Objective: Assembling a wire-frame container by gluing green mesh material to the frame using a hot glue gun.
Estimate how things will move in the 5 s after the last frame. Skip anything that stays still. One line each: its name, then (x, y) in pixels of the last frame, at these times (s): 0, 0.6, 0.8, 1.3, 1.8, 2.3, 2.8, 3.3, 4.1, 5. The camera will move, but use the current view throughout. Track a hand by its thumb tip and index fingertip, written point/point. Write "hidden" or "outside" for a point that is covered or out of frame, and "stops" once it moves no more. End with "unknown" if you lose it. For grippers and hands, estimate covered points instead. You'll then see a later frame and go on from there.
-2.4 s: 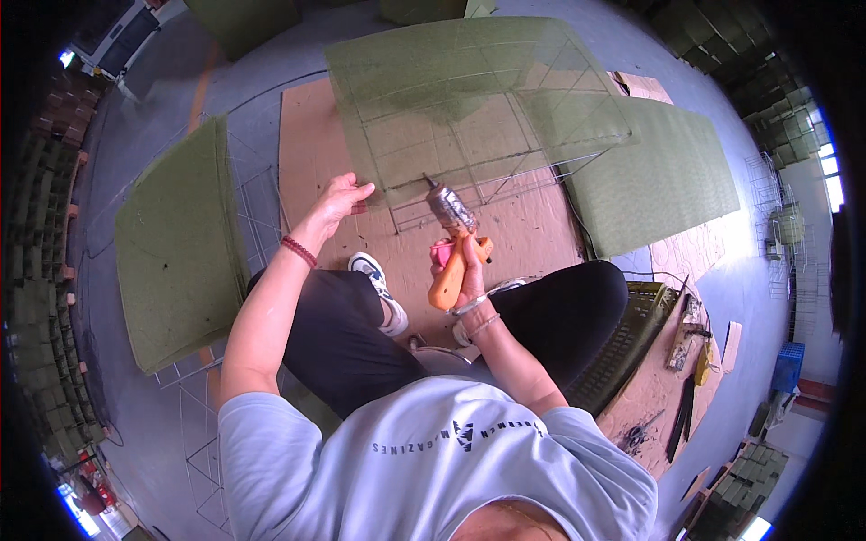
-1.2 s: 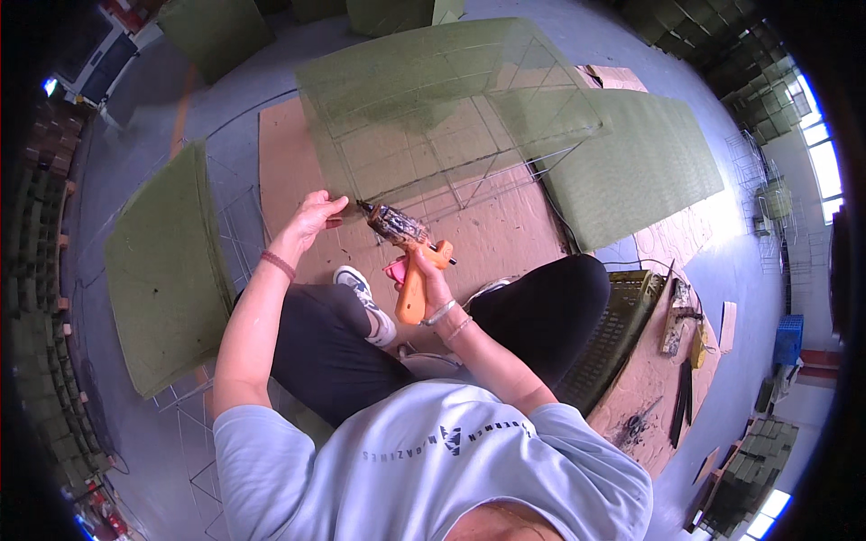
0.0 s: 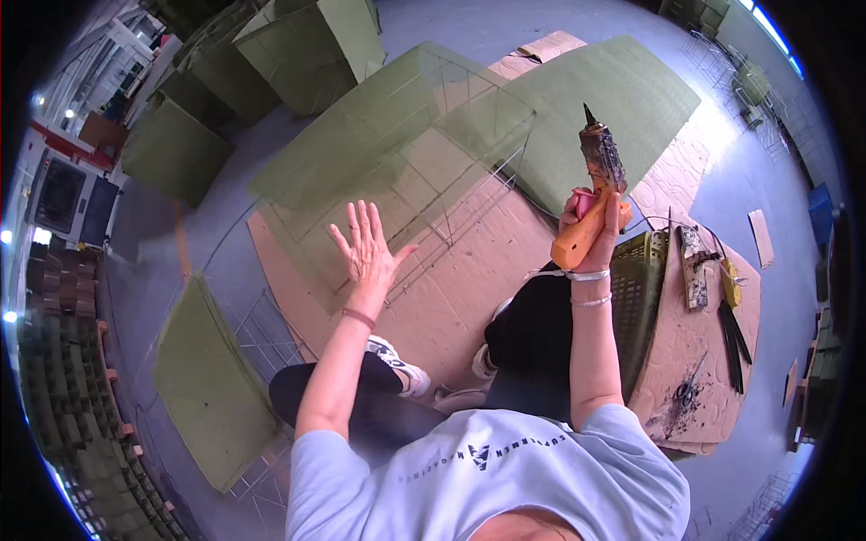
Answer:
orange hot glue gun: (602, 189) (596, 187) (595, 187) (593, 186) (599, 186) (604, 185) (723, 261) (698, 307) (702, 296) hidden
wire box frame: (419, 183) (419, 183) (419, 183) (419, 183) (419, 183) (419, 183) (419, 183) (419, 183) (419, 183) (402, 176)
left hand: (410, 237)/(370, 201) (459, 192)/(427, 156) (458, 204)/(433, 164) (390, 243)/(353, 216) (378, 261)/(333, 237) (396, 240)/(361, 214) (361, 254)/(329, 237) (349, 264)/(322, 244) (307, 257)/(276, 248) (303, 262)/(315, 259)
right hand: (617, 193)/(589, 184) (613, 196)/(586, 190) (610, 195)/(581, 189) (612, 194)/(584, 187) (618, 196)/(590, 183) (621, 195)/(595, 182) (730, 270)/(719, 252) (707, 308)/(695, 300) (711, 274)/(720, 274) (344, 315)/(343, 302)

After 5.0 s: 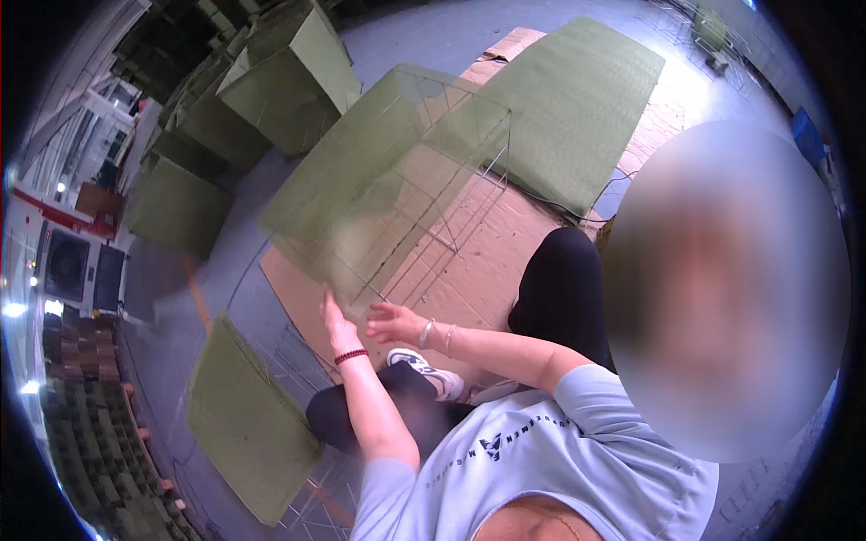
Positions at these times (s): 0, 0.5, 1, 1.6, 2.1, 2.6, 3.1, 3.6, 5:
wire box frame: (403, 192) (421, 221) (414, 215) (383, 224) (409, 241) (410, 237) (412, 227) (385, 266) (374, 224)
green mesh sheet: (379, 179) (409, 212) (406, 209) (379, 215) (398, 240) (398, 233) (406, 217) (351, 249) (315, 217)
left hand: (325, 284)/(336, 282) (423, 333)/(434, 331) (298, 243)/(292, 247) (296, 299)/(301, 305) (408, 319)/(419, 343) (259, 238)/(243, 242) (248, 239)/(257, 248) (215, 261)/(229, 265) (349, 332)/(343, 337)
right hand: (371, 324)/(369, 314) (466, 342)/(458, 334) (439, 339)/(417, 355) (474, 298)/(469, 297) (514, 253)/(515, 248) (490, 331)/(486, 328) (540, 247)/(532, 247) (461, 106)/(461, 122) (361, 275)/(377, 270)

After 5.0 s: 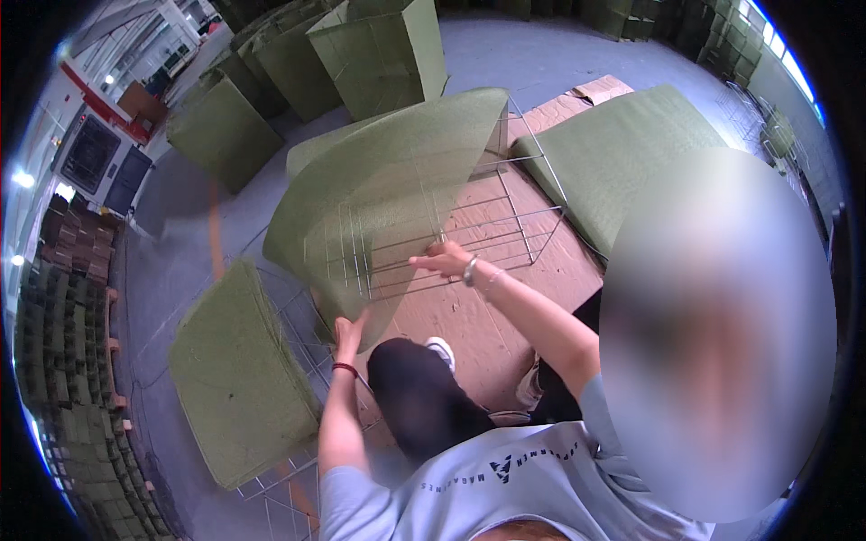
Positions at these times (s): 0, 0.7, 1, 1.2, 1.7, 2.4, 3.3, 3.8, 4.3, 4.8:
wire box frame: (426, 216) (419, 237) (429, 204) stops
green mesh sheet: (379, 189) (419, 263) (454, 262) (434, 250) (433, 208) (447, 200) (437, 203) stops
left hand: (375, 318)/(366, 320) (539, 319)/(504, 332) (474, 397)/(466, 347) (436, 377)/(415, 343) (480, 308)/(475, 300) (303, 287)/(312, 294) (324, 259)/(327, 264) (287, 267)/(289, 268) (301, 271)/(303, 270) (303, 271)/(299, 272)
right hand: (414, 266)/(428, 265) (536, 107)/(523, 115) (571, 238)/(568, 241) (556, 198)/(557, 207) (581, 194)/(577, 189) (599, 244)/(596, 246) (592, 213)/(584, 216) (573, 235)/(569, 235) (575, 228)/(570, 231) (573, 213)/(571, 219)

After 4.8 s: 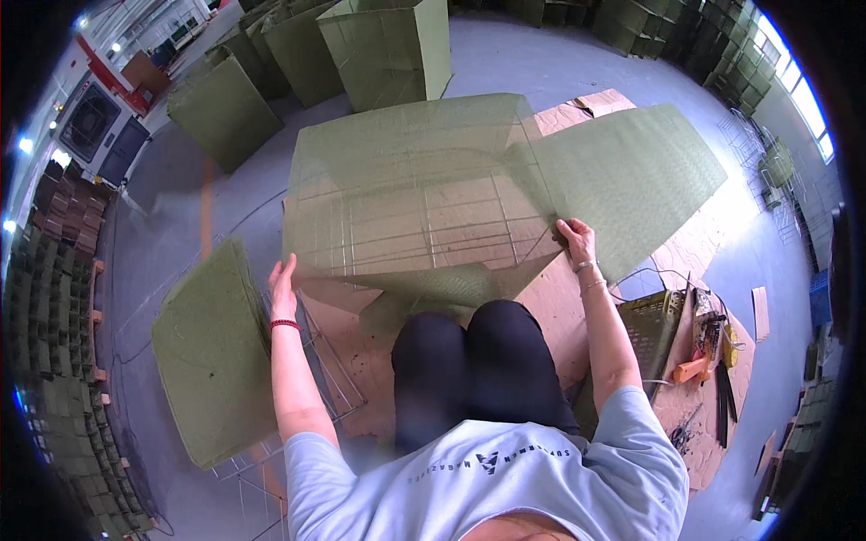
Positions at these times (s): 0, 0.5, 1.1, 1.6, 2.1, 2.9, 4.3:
green mesh sheet: (422, 197) (420, 198) (408, 190) (423, 199) (424, 198) (421, 198) (417, 180)
left hand: (289, 257)/(285, 257) (289, 257)/(289, 255) (259, 222)/(254, 229) (289, 250)/(286, 250) (292, 234)/(291, 232) (289, 260)/(285, 263) (305, 128)/(302, 138)
right hand: (560, 221)/(557, 226) (548, 220)/(552, 228) (543, 132)/(539, 130) (570, 203)/(566, 202) (574, 173)/(570, 173) (553, 213)/(551, 216) (570, 233)/(569, 231)

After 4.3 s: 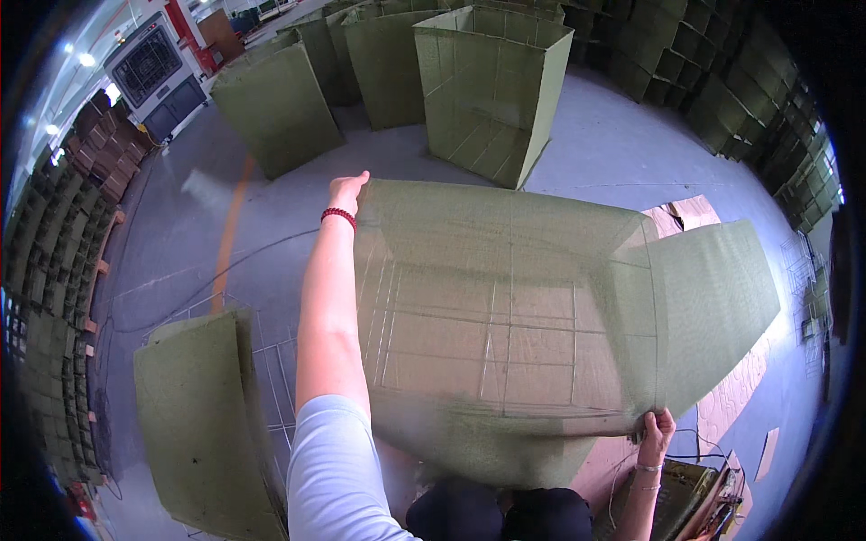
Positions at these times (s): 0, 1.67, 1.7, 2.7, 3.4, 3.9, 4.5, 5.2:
green mesh sheet: (501, 304) (510, 333) (512, 334) (488, 348) (512, 336) (507, 328) stops
left hand: (367, 170)/(359, 180) (306, 355)/(305, 346) (305, 362)/(305, 353) (323, 370)/(310, 353) (320, 372)/(312, 356) (323, 362)/(319, 361) (325, 360)/(311, 376) (327, 361)/(322, 370)
right hand: (648, 411)/(648, 407) (625, 412)/(621, 406) (627, 410)/(622, 404) (633, 403)/(628, 401) (621, 398)/(618, 397) (620, 392)/(622, 393) stops

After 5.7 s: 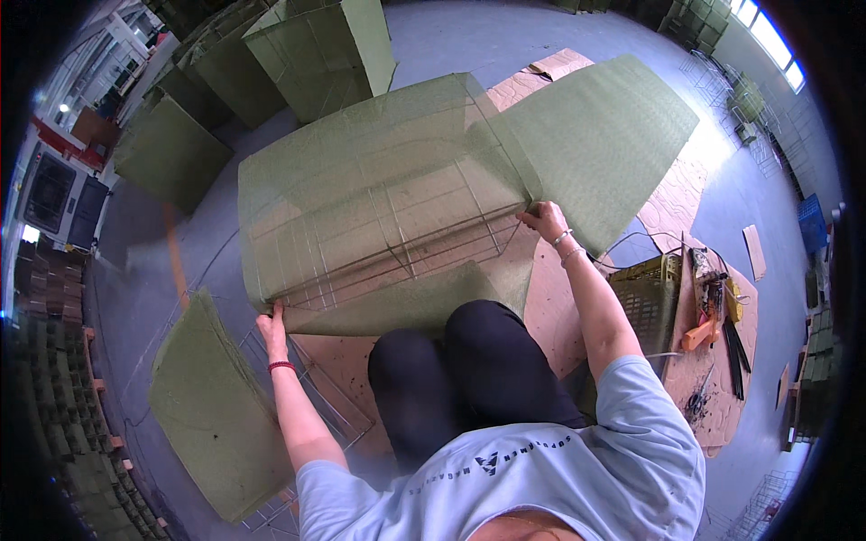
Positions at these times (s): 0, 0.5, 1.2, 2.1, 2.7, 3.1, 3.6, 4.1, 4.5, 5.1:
left hand: (278, 300)/(279, 306) (280, 301)/(278, 312) (283, 308)/(279, 312) (292, 321)/(289, 323) (288, 313)/(282, 311) (285, 318)/(281, 317) (289, 316)/(284, 316) (287, 320)/(283, 318) (286, 325)/(281, 322) (290, 316)/(287, 317)
right hand: (517, 215)/(531, 222) (513, 216)/(535, 221) (511, 224)/(534, 226) (526, 230)/(531, 224) (520, 229)/(523, 229) (530, 242)/(530, 239) (539, 248)/(540, 246) (538, 232)/(534, 235) (536, 232)/(532, 235) (526, 223)/(524, 227)

